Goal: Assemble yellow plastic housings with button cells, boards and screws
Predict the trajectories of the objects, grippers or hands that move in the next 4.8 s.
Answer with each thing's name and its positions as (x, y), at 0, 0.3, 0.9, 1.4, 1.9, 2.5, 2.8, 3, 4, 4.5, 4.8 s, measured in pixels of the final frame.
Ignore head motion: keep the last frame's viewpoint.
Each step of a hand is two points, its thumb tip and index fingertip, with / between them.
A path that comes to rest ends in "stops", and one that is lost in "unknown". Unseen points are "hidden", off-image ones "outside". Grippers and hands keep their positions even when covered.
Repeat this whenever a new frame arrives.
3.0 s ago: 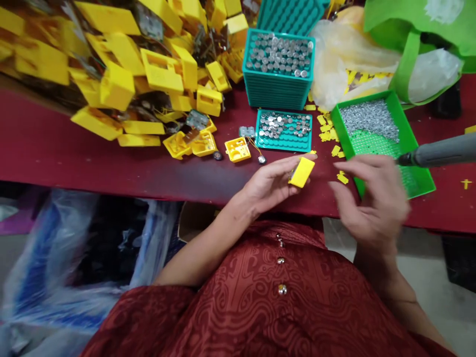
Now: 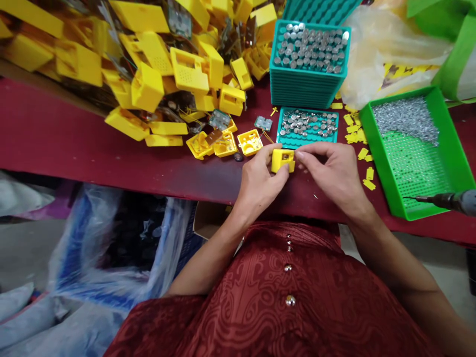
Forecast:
closed yellow plastic housing: (283, 161) (287, 162) (282, 161) (280, 157) (287, 158) (293, 158) (292, 158) (294, 159) (305, 166) (290, 164) (288, 163)
silver button cell: (295, 154) (293, 157) (278, 157) (277, 154) (283, 154) (291, 156) (293, 157) (294, 158) (299, 161) (284, 159) (283, 160)
silver button cell: hidden hidden hidden (307, 135) (314, 151) (302, 154) (296, 159) (297, 159) (304, 161) (288, 159) (287, 160)
left hand: (284, 166)/(282, 147) (294, 165)/(290, 149) (282, 157)/(282, 150) (282, 159)/(281, 145) (291, 162)/(287, 147) (296, 165)/(294, 146) (295, 166)/(295, 146) (296, 166)/(296, 147) (312, 167)/(307, 157) (296, 163)/(293, 156) (294, 165)/(288, 155)
right hand: (296, 153)/(289, 156) (295, 157)/(288, 157) (322, 132)/(322, 134) (304, 134)/(302, 139) (311, 151)/(318, 148) (301, 155)/(299, 154) (296, 159)/(303, 152) (300, 158)/(305, 151) (320, 162)/(318, 165) (341, 155)/(334, 157) (327, 168)/(326, 172)

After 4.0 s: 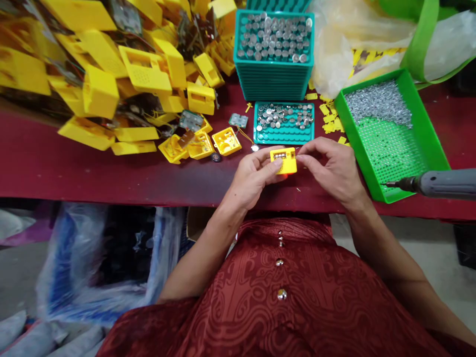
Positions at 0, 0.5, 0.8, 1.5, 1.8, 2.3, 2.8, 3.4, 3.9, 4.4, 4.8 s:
closed yellow plastic housing: (283, 161) (268, 160) (267, 159) (281, 161) (282, 163) (284, 164) (284, 168) (302, 168) (323, 173) stops
grey electric screwdriver: (443, 183) (443, 183) (443, 183) (443, 183) (443, 183) (443, 183) (443, 183) (443, 183) outside outside outside
small yellow battery cover: hidden (308, 159) (306, 158) (293, 158) (287, 161) (286, 161) (283, 166) (302, 164) (323, 170) stops
silver button cell: (277, 156) (261, 156) (260, 156) (278, 158) hidden hidden hidden hidden hidden hidden hidden
silver button cell: (281, 156) (266, 155) (265, 156) (282, 158) hidden hidden hidden hidden hidden hidden hidden
left hand: (289, 160)/(286, 151) (273, 158)/(272, 151) (271, 161)/(267, 150) (287, 166)/(282, 148) (285, 169)/(285, 149) (287, 166)/(290, 150) (290, 172)/(285, 158) (315, 176)/(301, 154) (334, 179)/(320, 160) stops
right hand: (297, 155)/(296, 159) (318, 146)/(312, 149) (308, 161)/(308, 164) (294, 160)/(294, 159) (292, 162)/(292, 167) (287, 163)/(293, 162) (284, 168)/(286, 162) unknown

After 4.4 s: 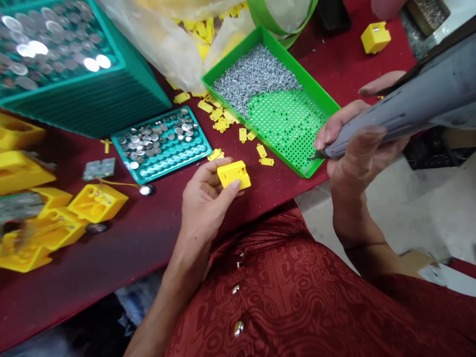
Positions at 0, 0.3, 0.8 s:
grey electric screwdriver: (405, 107) (402, 105) (398, 118)
right hand: (362, 124)/(354, 99) (358, 114)/(336, 90) (378, 137)/(350, 102)

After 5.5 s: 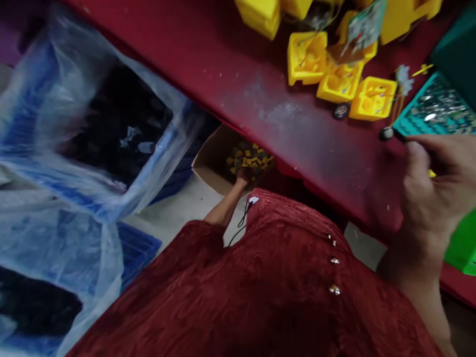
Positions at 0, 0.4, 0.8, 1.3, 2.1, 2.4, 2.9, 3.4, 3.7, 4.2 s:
open yellow plastic housing: (373, 99) (373, 99) (373, 99) (373, 125) (452, 229) (445, 225) (458, 220) (449, 216) (443, 212) outside
small grey circuit board: (403, 79) (403, 79) (403, 79) (403, 79) (441, 206) (432, 202) (454, 194) (445, 192) (434, 181) outside
small round wired buzzer: (387, 133) (387, 133) (386, 145) (386, 158) (421, 213) (414, 209) outside (454, 225) outside outside
right hand: (329, 161)/(330, 152) (360, 141)/(360, 137) (361, 149)/(348, 150) (358, 154)/(351, 153) (391, 201)/(375, 198) (389, 200)/(373, 200) (402, 211)/(396, 207) (401, 210)/(377, 204) (435, 219)/(446, 201) (452, 209)/(420, 199)

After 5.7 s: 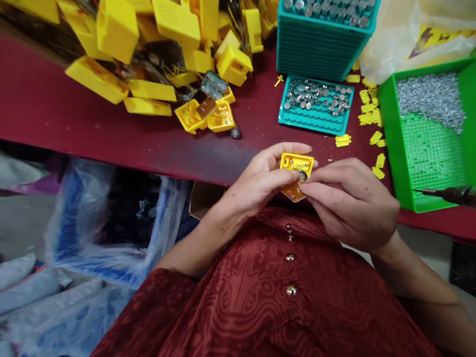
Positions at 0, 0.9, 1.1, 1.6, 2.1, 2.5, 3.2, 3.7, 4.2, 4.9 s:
open yellow plastic housing: (297, 168) (303, 172) (305, 171) (307, 169) (311, 170) (311, 169) (309, 166) stops
small grey circuit board: (295, 190) (301, 189) (307, 177) (309, 172) (311, 173) (313, 171) (322, 166) (321, 166) (313, 166) (309, 168)
left hand: (311, 175)/(310, 152) (303, 185)/(312, 151) (307, 181)/(314, 150) (316, 184)/(314, 152) (325, 186)/(318, 152) (321, 187)/(316, 150) (321, 183)/(314, 149) (323, 182)/(315, 149) (316, 178)/(311, 144) (319, 183)/(317, 144)
right hand: (305, 188)/(299, 192) (311, 185)/(303, 185) (316, 173)/(309, 175) (319, 170)/(308, 169) (322, 174)/(310, 172) (328, 170)/(309, 170) (333, 170)/(326, 166) (332, 169)/(324, 164) (325, 170)/(316, 165) (321, 171)/(303, 165)

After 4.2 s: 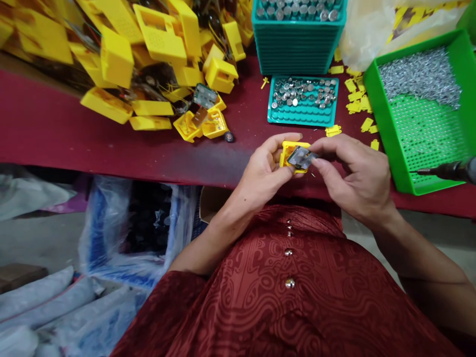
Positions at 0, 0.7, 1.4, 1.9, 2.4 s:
open yellow plastic housing: (295, 157) (296, 157) (297, 160) (302, 149) (337, 156)
small grey circuit board: (300, 159) (297, 161) (297, 160) (302, 149) (337, 156)
grey electric screwdriver: (461, 171) (461, 171) (461, 171) (461, 171) outside
left hand: (305, 170)/(299, 137) (308, 174)/(304, 137) (304, 158)/(302, 141) (312, 146)/(309, 130) (354, 156)/(342, 142)
right hand: (313, 161)/(303, 157) (309, 162)/(292, 158) (309, 157)/(302, 159) unknown

